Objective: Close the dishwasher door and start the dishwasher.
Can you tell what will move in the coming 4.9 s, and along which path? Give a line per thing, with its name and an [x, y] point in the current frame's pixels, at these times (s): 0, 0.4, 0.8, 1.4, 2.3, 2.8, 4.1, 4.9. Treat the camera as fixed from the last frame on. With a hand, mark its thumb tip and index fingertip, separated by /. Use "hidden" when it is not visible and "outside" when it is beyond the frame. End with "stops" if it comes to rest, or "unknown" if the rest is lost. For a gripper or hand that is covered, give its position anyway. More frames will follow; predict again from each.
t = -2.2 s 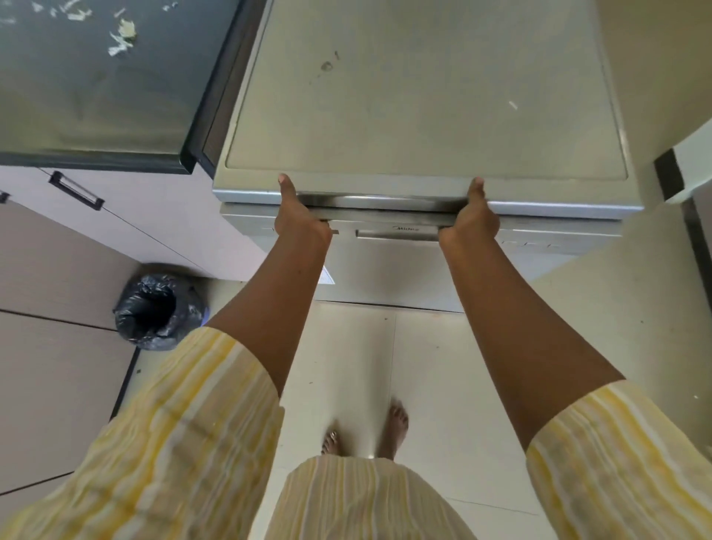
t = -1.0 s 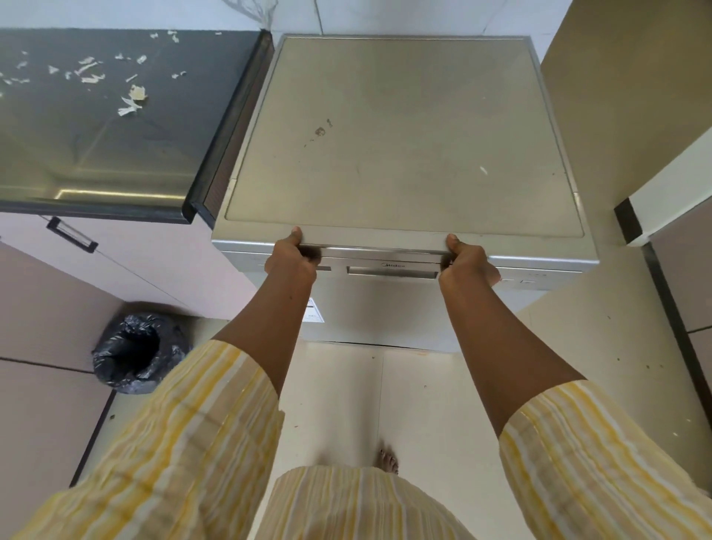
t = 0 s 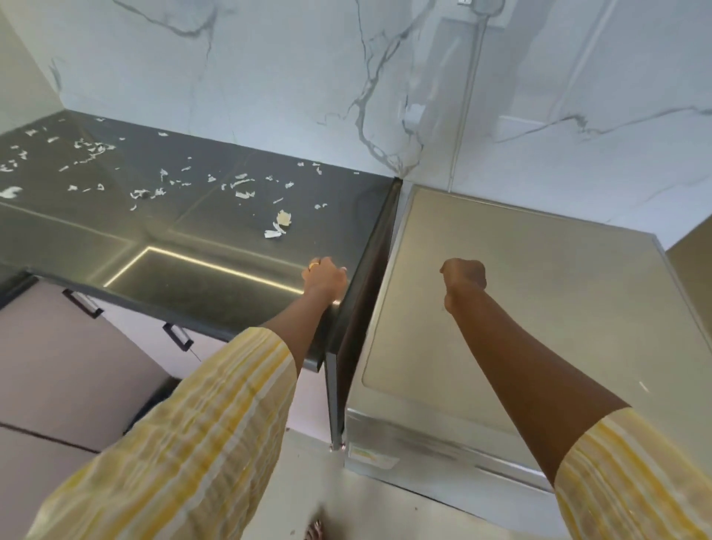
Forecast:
left hand: [340, 264]/[326, 260] [358, 234]/[344, 224] [367, 226]/[350, 209] [367, 227]/[350, 209] [353, 289]/[363, 272] [378, 395]/[384, 359] [376, 421]/[379, 390] [376, 427]/[378, 389]
right hand: [446, 272]/[448, 269] [437, 170]/[448, 149] [435, 70]/[452, 12] [444, 65]/outside [416, 290]/[428, 243] [392, 452]/[407, 424] [378, 430]/[371, 446] [404, 446]/[405, 459]

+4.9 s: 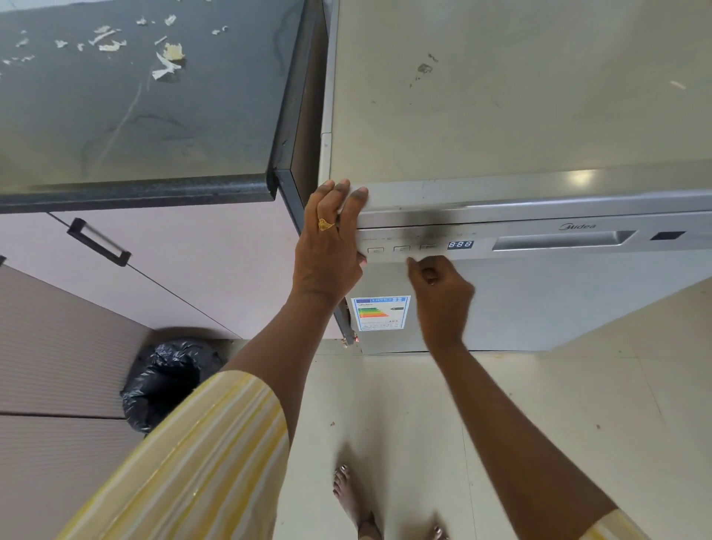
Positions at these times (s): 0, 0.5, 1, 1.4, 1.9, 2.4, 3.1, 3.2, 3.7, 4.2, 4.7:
left hand: [371, 252]/[356, 189] [368, 257]/[353, 191] [368, 254]/[349, 190] [371, 252]/[348, 190] [369, 253]/[350, 186] [370, 255]/[348, 187] [346, 263]/[352, 192] [353, 281]/[351, 201] [355, 261]/[359, 178] [286, 140]/[295, 113] [161, 128]/[154, 116]
right hand: [409, 256]/[415, 271] [515, 193]/[527, 168] [521, 190]/[528, 167] [521, 192]/[526, 168] [523, 189]/[522, 171] [523, 193]/[522, 174] [512, 201]/[514, 178] [515, 200]/[518, 168] [526, 193]/[513, 195] [321, 110]/[343, 120] [195, 102]/[212, 98]

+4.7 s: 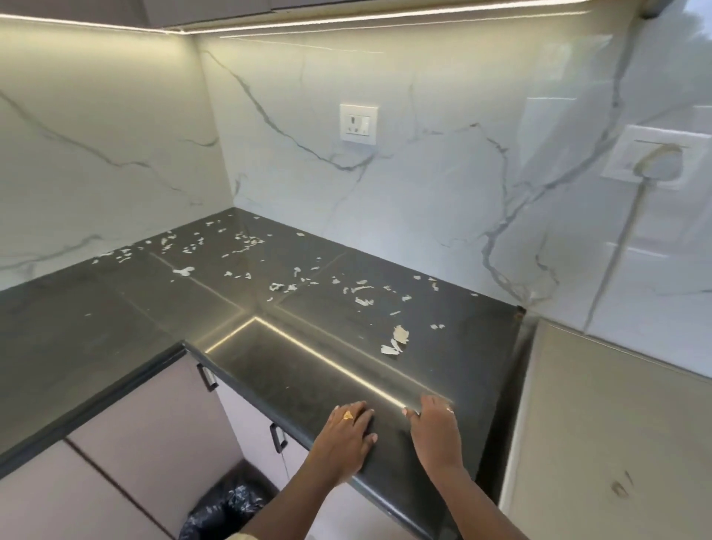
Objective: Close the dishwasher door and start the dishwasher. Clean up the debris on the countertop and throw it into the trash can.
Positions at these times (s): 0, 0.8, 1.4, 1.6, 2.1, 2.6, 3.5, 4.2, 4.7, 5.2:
bunch of white peel scraps with large flakes: [378, 317] [398, 327] [355, 301] [355, 301] [355, 301] [351, 300] [295, 272] [272, 285] [266, 274] [258, 283]
left hand: [376, 428]/[372, 402] [316, 354]/[326, 339] [338, 314]/[330, 319] [346, 314]/[338, 305] [344, 311]/[334, 300] [333, 298]/[331, 284] [290, 274]/[298, 277] [250, 271]/[258, 276] [258, 268]/[276, 264] [246, 281]/[258, 271]
right hand: [405, 413]/[416, 411] [384, 326]/[422, 323] [416, 304]/[432, 309] [429, 307]/[464, 315] [441, 276]/[468, 288] [345, 282]/[344, 278] [291, 281]/[309, 266] [293, 294]/[289, 294] [263, 274]/[262, 266] [311, 283]/[334, 283]

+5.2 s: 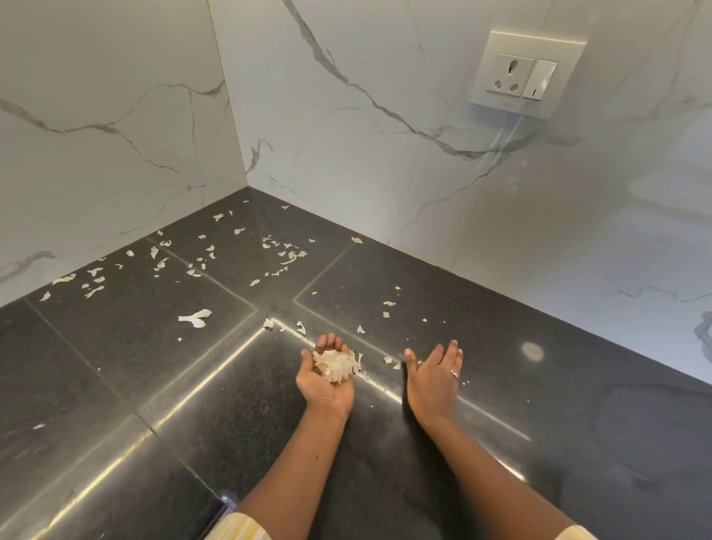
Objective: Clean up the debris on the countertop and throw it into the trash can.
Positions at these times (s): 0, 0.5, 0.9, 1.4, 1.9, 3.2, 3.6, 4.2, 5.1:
bunch of white peel scraps with large flakes: [336, 365] [291, 350] [262, 355] [207, 367] [157, 378] [252, 413] [259, 464] outside outside
left hand: [309, 350]/[331, 337] [266, 343]/[286, 320] [239, 349]/[255, 324] [184, 366]/[196, 337] [133, 378]/[146, 348] [221, 402]/[236, 374] [219, 441]/[238, 413] outside outside
right hand: [412, 351]/[441, 345] [386, 291]/[396, 280] [340, 335]/[332, 319] [307, 393]/[336, 325] [196, 341]/[212, 291] [281, 383]/[275, 374] [280, 417]/[261, 415] outside outside

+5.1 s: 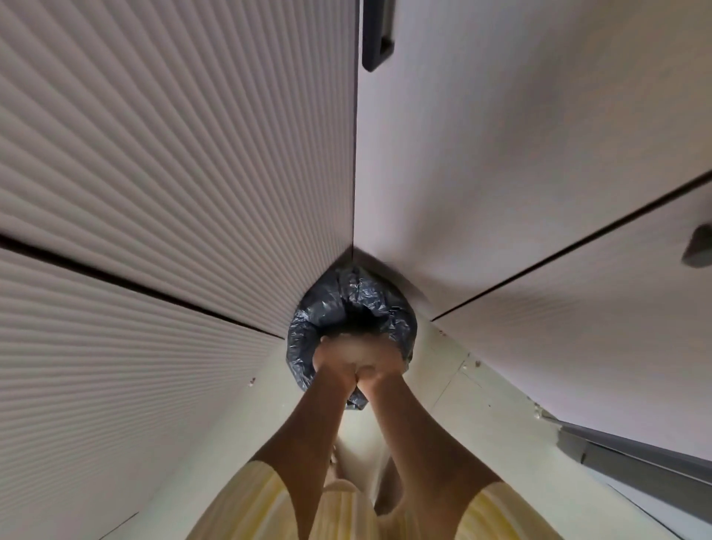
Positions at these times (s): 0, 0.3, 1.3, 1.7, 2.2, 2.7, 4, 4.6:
bunch of white peel scraps with large flakes: [357, 351] [347, 338] hidden hidden hidden hidden hidden hidden
left hand: [328, 332]/[351, 331] [312, 326]/[339, 327] unknown

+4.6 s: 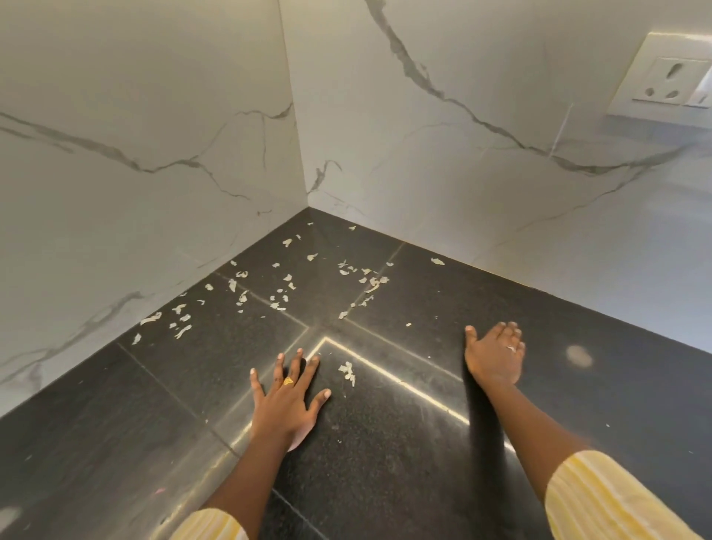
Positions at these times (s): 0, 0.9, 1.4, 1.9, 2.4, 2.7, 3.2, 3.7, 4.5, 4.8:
bunch of small white peel scraps: [280, 292] [280, 292] [280, 292] [280, 292] [283, 295] [294, 292] [300, 298] [303, 291] [307, 299] [300, 305]
left hand: [330, 390]/[316, 350] [227, 376]/[175, 391] [244, 325]/[201, 316] [168, 324]/[117, 332] [193, 303]/[173, 300] [207, 278]/[198, 271] [233, 264]/[230, 255] [236, 273]/[236, 265] [233, 288]/[214, 280] [195, 315]/[164, 315]
right hand: [471, 328]/[508, 324] [347, 405]/[331, 383] [309, 318]/[305, 304] [424, 260]/[443, 261] [324, 268]/[319, 260] [350, 235]/[357, 223] [286, 233]/[288, 224] [315, 240]/[309, 248] [285, 255]/[280, 254] [266, 255]/[263, 248]

